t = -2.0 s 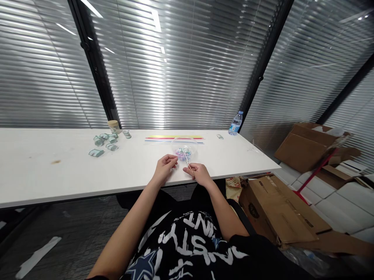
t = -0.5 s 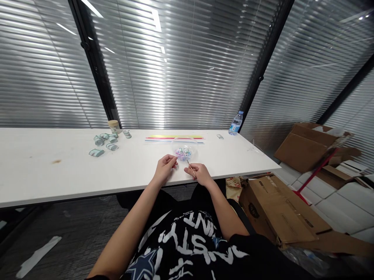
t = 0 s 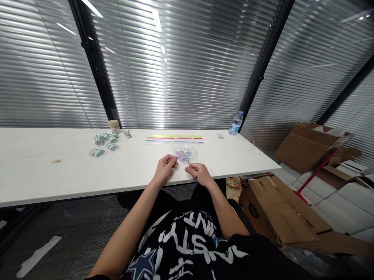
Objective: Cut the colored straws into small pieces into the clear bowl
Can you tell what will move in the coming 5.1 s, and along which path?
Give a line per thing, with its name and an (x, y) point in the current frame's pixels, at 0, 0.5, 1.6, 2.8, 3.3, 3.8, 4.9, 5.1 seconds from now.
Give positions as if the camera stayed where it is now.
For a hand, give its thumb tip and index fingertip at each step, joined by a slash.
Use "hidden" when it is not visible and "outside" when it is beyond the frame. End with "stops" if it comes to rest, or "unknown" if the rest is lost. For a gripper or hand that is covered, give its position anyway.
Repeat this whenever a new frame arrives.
left hand: (178, 157)/(177, 160) (179, 157)/(178, 161) (180, 156)/(179, 153) stops
right hand: (184, 169)/(193, 175) (183, 171)/(193, 175) (183, 167)/(191, 172) (182, 161)/(189, 170) stops

